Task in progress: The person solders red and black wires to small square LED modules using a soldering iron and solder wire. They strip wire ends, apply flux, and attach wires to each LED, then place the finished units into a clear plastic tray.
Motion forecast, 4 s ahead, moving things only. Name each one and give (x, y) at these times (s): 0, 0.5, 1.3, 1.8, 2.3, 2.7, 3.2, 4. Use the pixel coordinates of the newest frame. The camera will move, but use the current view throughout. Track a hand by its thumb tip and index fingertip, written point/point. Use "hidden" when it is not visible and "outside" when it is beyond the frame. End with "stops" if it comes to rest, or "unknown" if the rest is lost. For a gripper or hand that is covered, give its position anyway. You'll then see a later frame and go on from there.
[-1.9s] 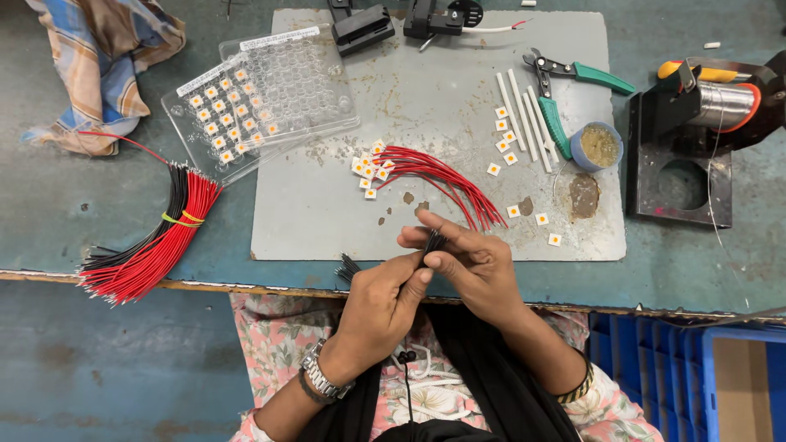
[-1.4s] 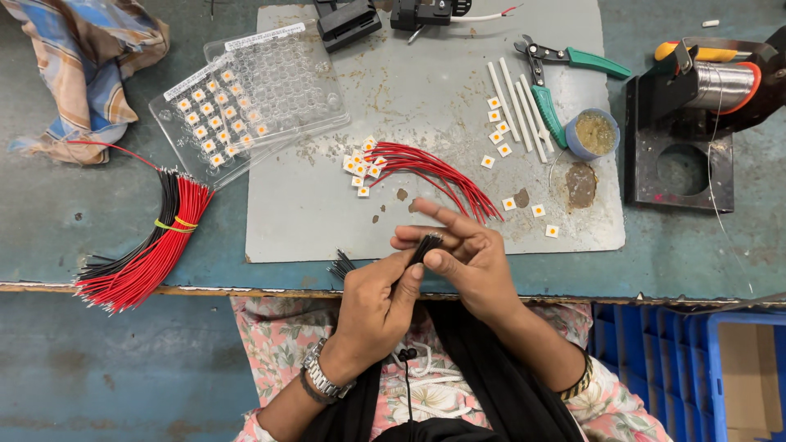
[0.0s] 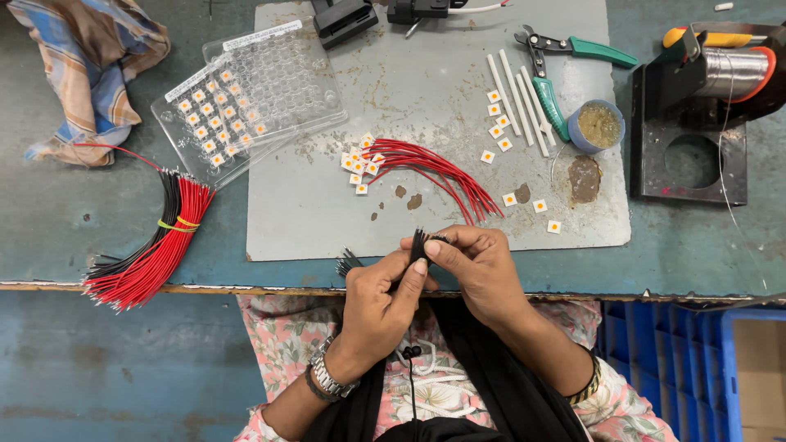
bunch of black wires: (393, 268) (396, 270) (329, 277) (331, 269) (351, 276) (360, 279) stops
green-handled wire stripper: (560, 64) (560, 64) (560, 64) (543, 13) outside (472, 296) (465, 313) (462, 311)
left hand: (421, 263)/(427, 275) (425, 266)/(427, 262) (360, 262)/(351, 269) (363, 250)/(356, 261) (383, 263)/(377, 273) (399, 269)/(392, 276) (397, 267)/(398, 272) (399, 267)/(403, 265)
right hand: (432, 247)/(420, 246) (432, 251)/(418, 251) (566, 56)/(591, 13) (524, 30)/outside outside (498, 346)/(452, 272) (490, 363)/(441, 294) (484, 357)/(436, 295)

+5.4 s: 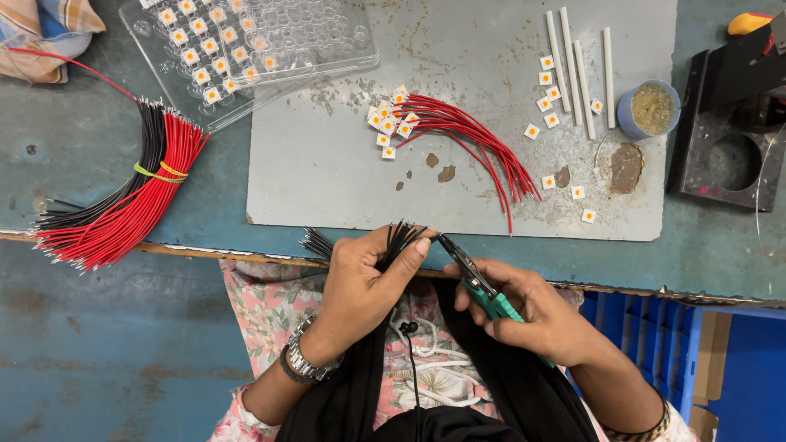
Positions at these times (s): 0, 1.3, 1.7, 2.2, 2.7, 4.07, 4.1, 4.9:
left hand: (422, 243)/(430, 234) (424, 254)/(427, 248) (426, 254)/(426, 249) (431, 263)/(437, 257) (432, 263)/(438, 257) (430, 258)/(436, 252) (430, 258)/(437, 252) (432, 244)/(427, 235)
right hand: (494, 330)/(449, 274) (500, 345)/(440, 273) (505, 343)/(445, 271) (501, 347)/(442, 270) (489, 340)/(444, 271) (507, 338)/(451, 263) (506, 338)/(450, 263) (499, 337)/(441, 261)

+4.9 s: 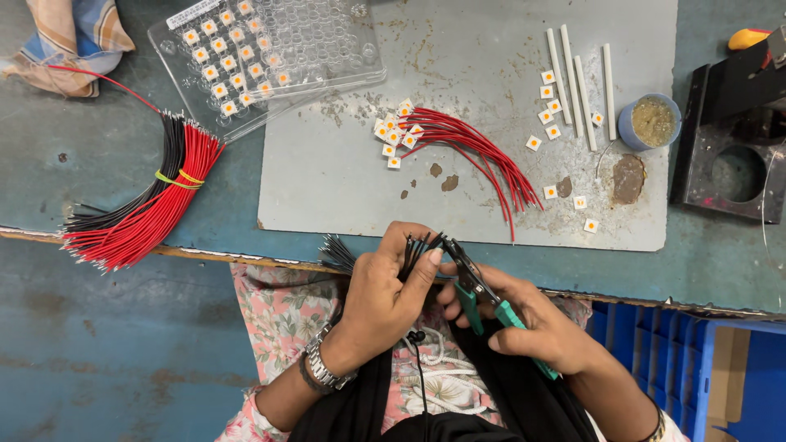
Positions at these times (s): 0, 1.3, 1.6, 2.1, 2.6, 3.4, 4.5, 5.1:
bunch of black wires: (391, 264) (388, 266) (386, 267) (388, 246) (387, 245) (397, 255) (398, 265) (402, 260)
green-handled wire stripper: (485, 298) (481, 296) (479, 295) (488, 286) (492, 285) (500, 291) (548, 281) (550, 263)
left hand: (435, 252)/(430, 243) (440, 258)/(445, 249) (438, 258)/(440, 249) (426, 236)/(431, 228) (413, 230)/(417, 227) (429, 244)/(421, 261) (435, 259)/(431, 277) (437, 255)/(437, 250)
right hand: (500, 345)/(445, 269) (488, 341)/(447, 262) (482, 333)/(447, 263) (501, 330)/(455, 252) (505, 330)/(457, 252) (515, 342)/(462, 263) (535, 327)/(503, 236) (557, 325)/(506, 234)

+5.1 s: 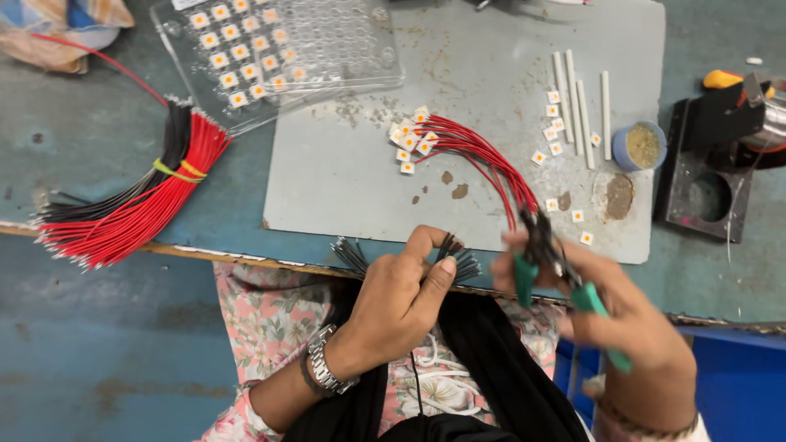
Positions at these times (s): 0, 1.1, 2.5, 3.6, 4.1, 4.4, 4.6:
bunch of black wires: (411, 265) (420, 253) (463, 311) (467, 311) (454, 308) (457, 309) (460, 312)
green-handled wire stripper: (555, 273) (636, 42) hidden hidden hidden hidden hidden
small blue flux cup: (640, 146) (640, 146) (640, 146) (640, 146) (627, 138) (677, 192) (598, 265)
left hand: (448, 261)/(446, 257) (451, 249)/(448, 266) (493, 320)/(492, 321) (493, 314)/(491, 313) (483, 310)/(487, 306) (485, 312)/(492, 313) (482, 314)/(486, 323)
right hand: (564, 332)/(510, 243) (603, 7)/outside (494, 306)/(493, 263) (561, 267)/(588, 230) (595, 157)/(680, 114) (620, 209)/(745, 177) (555, 280)/(678, 247)

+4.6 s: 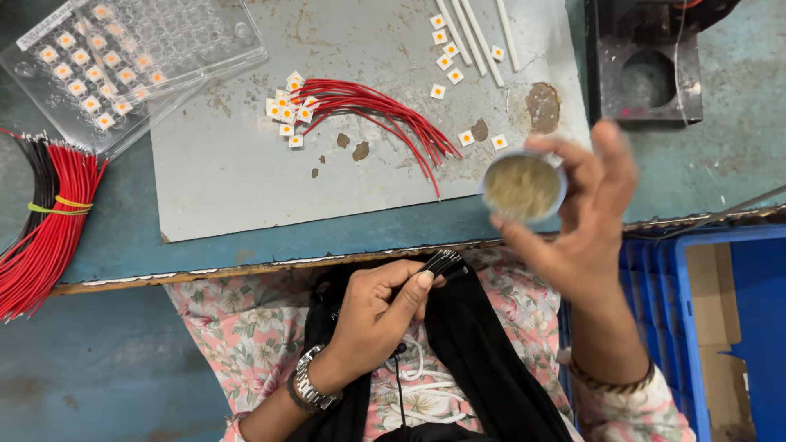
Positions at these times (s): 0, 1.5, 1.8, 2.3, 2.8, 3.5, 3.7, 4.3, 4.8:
bunch of black wires: (405, 279) (412, 294) (413, 295) (411, 293) (405, 293) (406, 294) (404, 294) (401, 283) (401, 286)
small blue flux cup: (523, 187) (455, 272) (466, 257) (463, 259) (458, 260) (458, 256) (464, 256) (461, 266) (470, 255)
left hand: (426, 275)/(439, 284) (433, 285)/(423, 312) (432, 285)/(422, 313) (429, 282)/(418, 304) (421, 286)/(417, 303) (421, 285)/(404, 310) (420, 286)/(409, 310) (415, 276)/(408, 302) (415, 280)/(413, 299)
right hand: (501, 219)/(603, 140) (461, 285)/(526, 255) (469, 270)/(541, 232) (463, 273)/(535, 236) (461, 277)/(528, 247) (460, 272)/(530, 242) (464, 269)/(536, 238) (464, 278)/(534, 250) (471, 271)/(543, 233)

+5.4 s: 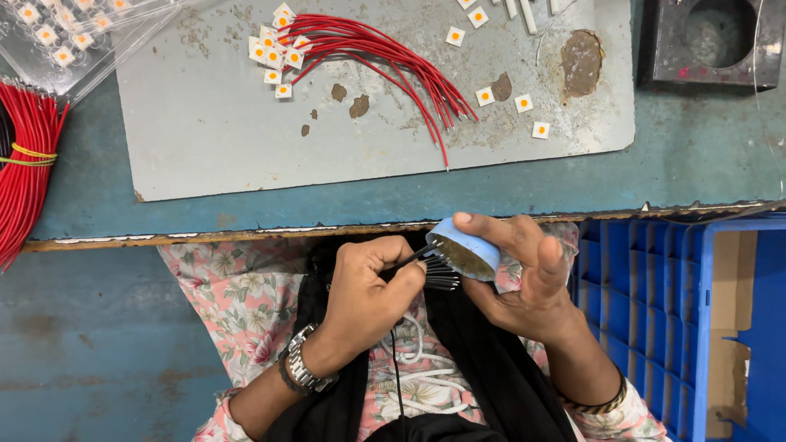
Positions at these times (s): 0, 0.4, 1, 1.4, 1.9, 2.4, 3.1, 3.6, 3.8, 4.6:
small blue flux cup: (463, 250) (465, 248) (458, 254) (466, 244) (467, 245) (467, 247) (463, 247) (477, 241) (475, 244) (470, 252)
left hand: (420, 263)/(407, 282) (417, 264)/(409, 280) (425, 256)/(405, 279) (423, 256)/(405, 278) (418, 252)/(401, 272) (417, 254)/(406, 268) (421, 253)/(399, 273) (415, 256)/(400, 273) (415, 256)/(398, 274) (424, 246)/(403, 265)
right hand: (465, 259)/(558, 238) (464, 259)/(561, 231) (460, 263)/(556, 237) (467, 254)/(565, 228) (464, 256)/(568, 230) (463, 256)/(571, 229) (463, 261)/(571, 228) (473, 253)/(592, 226) stops

